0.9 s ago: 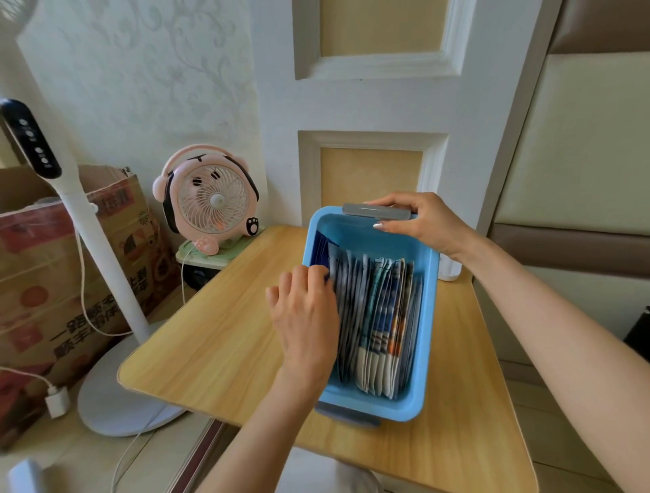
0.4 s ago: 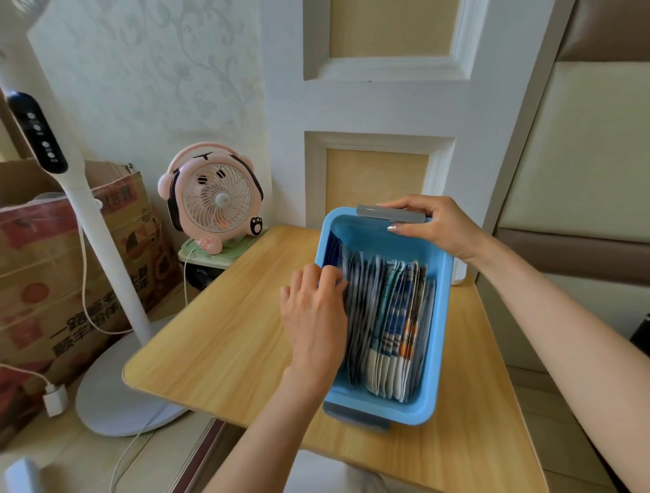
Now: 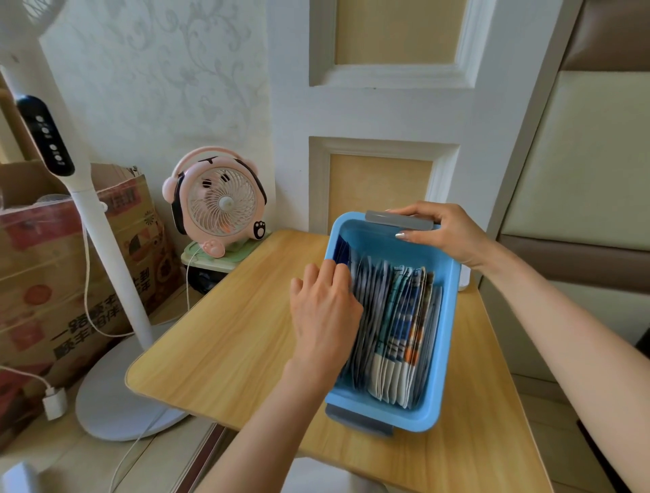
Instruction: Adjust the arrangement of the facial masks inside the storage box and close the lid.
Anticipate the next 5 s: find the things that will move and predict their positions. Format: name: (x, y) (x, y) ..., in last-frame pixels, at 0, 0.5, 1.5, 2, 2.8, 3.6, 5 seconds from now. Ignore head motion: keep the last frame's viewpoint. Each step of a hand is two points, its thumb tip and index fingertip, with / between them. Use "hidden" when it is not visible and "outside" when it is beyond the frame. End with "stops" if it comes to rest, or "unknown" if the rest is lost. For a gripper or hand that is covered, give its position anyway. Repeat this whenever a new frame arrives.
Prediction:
blue plastic storage box: (388, 321) (385, 320) (381, 323) (383, 320) (408, 342) stops
stack of facial mask packets: (388, 327) (387, 327) (386, 328) (381, 322) (403, 324) (400, 329) (395, 335)
left hand: (335, 305)/(341, 296) (349, 300)/(347, 283) (332, 317)/(342, 322) (320, 327)/(325, 339) (426, 316)/(388, 285) (435, 317)/(395, 277) (480, 336)/(424, 339)
right hand: (397, 235)/(388, 212) (397, 236)/(388, 213) (405, 239)/(394, 214) (415, 241)/(406, 219) (404, 288)/(399, 288) (398, 293)/(392, 284) (417, 272)/(429, 279)

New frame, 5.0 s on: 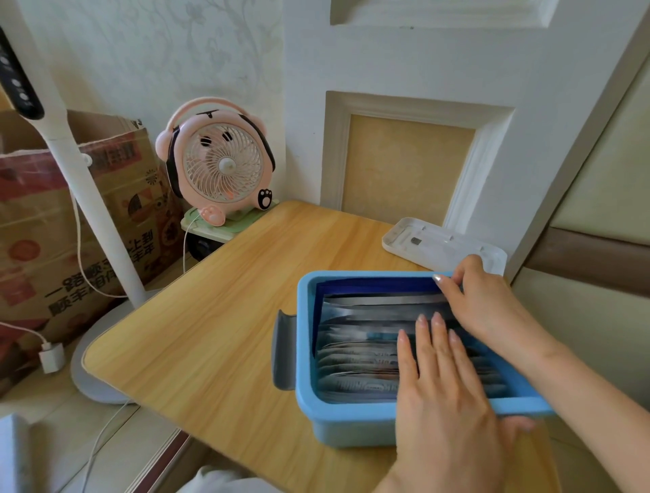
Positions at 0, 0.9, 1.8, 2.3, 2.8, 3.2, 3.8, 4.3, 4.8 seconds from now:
blue plastic storage box: (411, 356) (411, 356) (389, 361) (388, 375) (405, 469) (405, 469) (405, 469) (408, 467) (401, 436)
white lid with gray handle: (444, 249) (444, 249) (444, 249) (444, 249) (507, 159) (429, 374) (407, 370) (420, 383) (412, 357)
stack of facial mask packets: (396, 348) (400, 348) (392, 352) (388, 370) (400, 397) hidden hidden hidden hidden
left hand: (513, 373)/(434, 356) (466, 393)/(469, 397) (349, 291)/(314, 301) (373, 278)/(344, 303) (420, 271)/(396, 285) (343, 287)/(345, 301) (335, 294)/(329, 310) (318, 387)/(296, 344) (306, 346)/(294, 300)
right hand: (436, 269)/(451, 279) (459, 292)/(463, 308) (467, 285)/(438, 259) (466, 294)/(466, 288) (619, 173)/(627, 169) (484, 302)/(471, 295) (466, 309)/(462, 309) (544, 413)/(533, 371) (526, 402)/(544, 340)

